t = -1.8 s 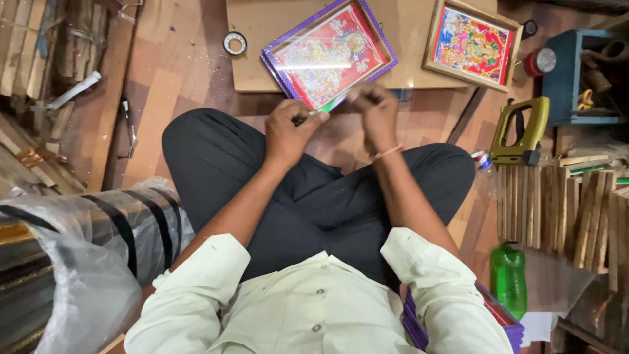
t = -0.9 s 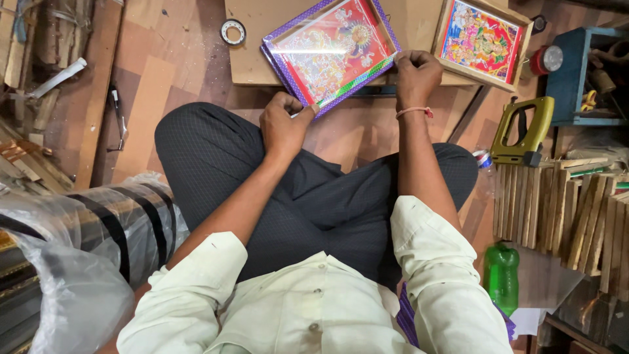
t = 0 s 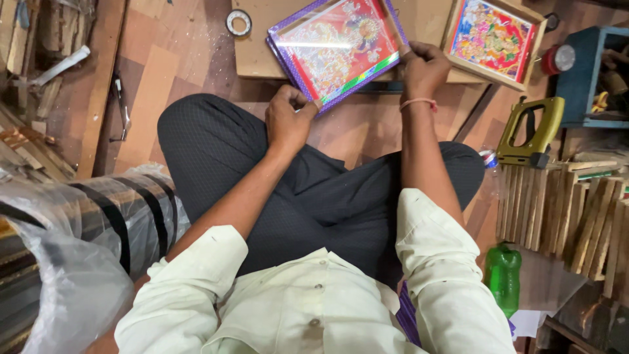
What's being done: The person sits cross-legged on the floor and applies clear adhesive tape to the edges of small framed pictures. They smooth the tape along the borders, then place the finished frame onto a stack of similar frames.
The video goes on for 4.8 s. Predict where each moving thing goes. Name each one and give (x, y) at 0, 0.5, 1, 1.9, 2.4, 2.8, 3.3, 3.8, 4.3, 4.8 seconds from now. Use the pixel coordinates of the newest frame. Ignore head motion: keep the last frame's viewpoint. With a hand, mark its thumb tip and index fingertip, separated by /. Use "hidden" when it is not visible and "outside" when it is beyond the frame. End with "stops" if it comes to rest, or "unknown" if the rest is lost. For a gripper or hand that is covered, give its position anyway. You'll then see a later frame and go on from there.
small metal blade: (416, 90) (416, 90) (416, 90) (416, 90) (416, 90) (416, 90) (416, 90) (416, 91) (327, 112) (346, 123)
left hand: (318, 103)/(305, 103) (315, 104)/(304, 103) (313, 105)/(304, 103) (315, 106)/(302, 104) (314, 106)/(303, 103) (313, 106)/(295, 94) (319, 101)/(293, 94) (311, 103)/(293, 91) (311, 103)/(301, 98) (287, 83)/(291, 81)
right hand: (403, 41)/(410, 35) (405, 43)/(409, 41) (404, 38)/(407, 39) (394, 44)/(405, 40) (394, 43)/(405, 40) (398, 37)/(408, 37) (327, 95)/(380, 74) (410, 79)/(418, 76) (325, 117)/(327, 94) (344, 113)/(347, 90)

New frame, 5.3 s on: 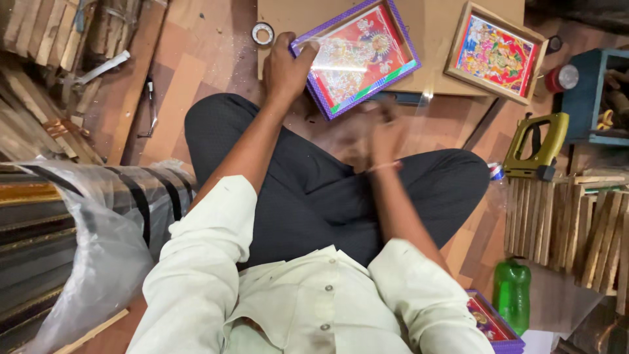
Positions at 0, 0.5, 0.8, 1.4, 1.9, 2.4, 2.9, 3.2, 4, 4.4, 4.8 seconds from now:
roll of shiny green tape: (306, 110) (308, 111) (309, 112) (340, 148) (344, 133) (343, 129) (327, 112) stops
left hand: (316, 41)/(290, 31) (317, 52)/(294, 41) (323, 85)/(314, 82) (346, 138)/(330, 104) (357, 142)/(334, 89) (358, 127)/(342, 116) (344, 108)/(326, 117) (345, 107)/(331, 100) stops
right hand: (373, 98)/(381, 90) (343, 117)/(351, 109) (366, 104)/(368, 97) (409, 81)/(417, 68) (366, 130)/(359, 124) (360, 123)/(358, 123) (403, 80)/(403, 81) (403, 81)/(402, 82) (402, 83)/(408, 81) (400, 80)/(402, 75) (400, 80)/(401, 76)

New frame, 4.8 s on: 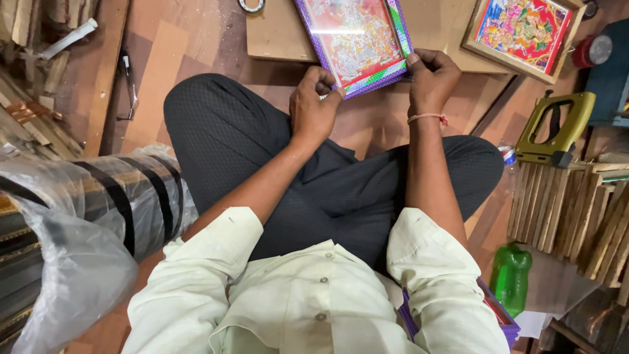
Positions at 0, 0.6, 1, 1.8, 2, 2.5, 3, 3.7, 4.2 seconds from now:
small metal blade: (443, 75) (443, 75) (443, 75) (358, 100) (351, 102) (348, 103) (349, 103) (433, 78) (445, 70)
left hand: (342, 90)/(330, 84) (338, 92)/(329, 86) (341, 88)/(330, 86) (332, 90)/(327, 84) (330, 89)/(326, 85) (330, 90)/(328, 87) (330, 88)/(329, 86) (314, 58)/(315, 67) outside
right hand: (411, 56)/(413, 52) (392, 65)/(424, 55) (356, 85)/(410, 64) (356, 102)/(363, 78) (350, 102)/(355, 77) (347, 102)/(352, 77) (346, 102)/(351, 77) (435, 65)/(450, 47) (356, 102)/(367, 94)

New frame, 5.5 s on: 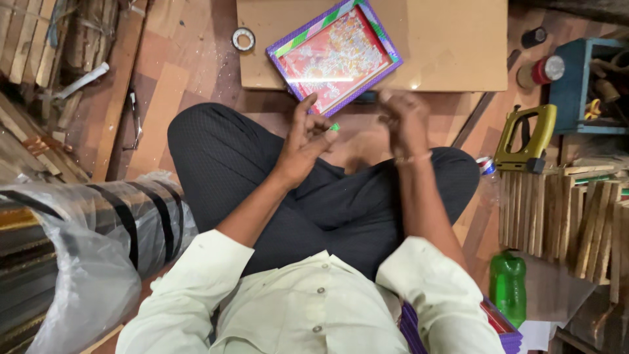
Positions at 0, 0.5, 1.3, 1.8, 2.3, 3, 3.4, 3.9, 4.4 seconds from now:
roll of shiny green tape: (325, 131) (329, 135) (301, 119) stops
left hand: (332, 137)/(312, 98) (343, 144)/(321, 94) (319, 113)/(303, 123) (320, 111)/(306, 110) (320, 111)/(308, 111) (320, 111)/(307, 111) (319, 113)/(308, 111) stops
right hand: (387, 94)/(385, 88) (349, 127)/(342, 125) (402, 56)/(402, 59) (400, 56)/(399, 57) (400, 57)/(401, 59) (398, 53)/(406, 46) (395, 52)/(397, 48) (394, 52)/(396, 49) (386, 54)/(408, 46)

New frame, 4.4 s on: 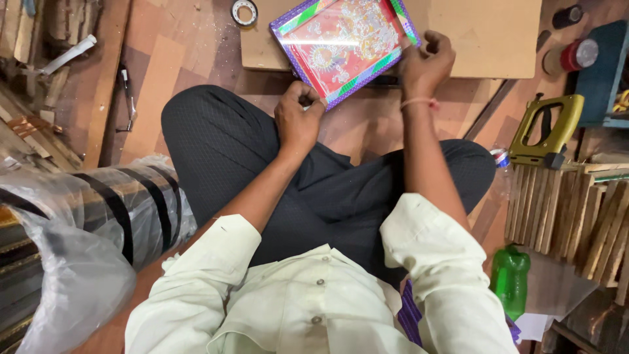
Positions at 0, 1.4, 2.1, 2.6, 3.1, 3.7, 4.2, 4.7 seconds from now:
roll of shiny green tape: (307, 105) hidden (309, 108) (311, 118) (313, 127) (343, 133) (339, 133) (346, 118)
small metal blade: hidden (338, 110) (332, 104) (427, 82) stops
left hand: (322, 101)/(313, 100) (317, 100)/(311, 98) (307, 88)/(312, 87) (294, 6)/(261, 4) (323, 101)/(314, 97) (355, 145)/(338, 90) (359, 147)/(343, 91) (354, 126)/(338, 131)
right hand: (404, 34)/(429, 26) (334, 112)/(335, 89) (333, 112)/(334, 90) (419, 66)/(440, 59) (380, 80)/(378, 68) (373, 126)/(365, 120) (357, 127)/(354, 125) (361, 116)/(361, 113)

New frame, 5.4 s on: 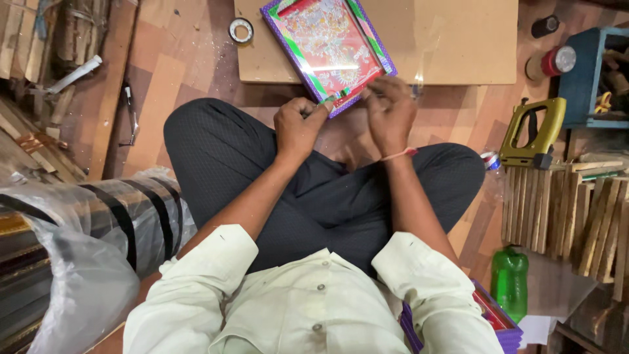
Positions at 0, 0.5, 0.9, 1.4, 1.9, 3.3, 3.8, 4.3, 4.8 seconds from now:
roll of shiny green tape: (313, 111) (337, 91) (354, 65) (350, 79) (340, 97) (312, 110) stops
left hand: (328, 105)/(314, 120) (349, 74)/(344, 88) (351, 43)/(350, 59) (333, 55)/(327, 88) (343, 81)/(337, 97) (329, 101)/(319, 107) stops
right hand: (367, 92)/(372, 85) (362, 98)/(366, 87) (381, 96)/(383, 85) (389, 102)/(365, 104) (392, 97)/(384, 98) (391, 72)/(392, 73) stops

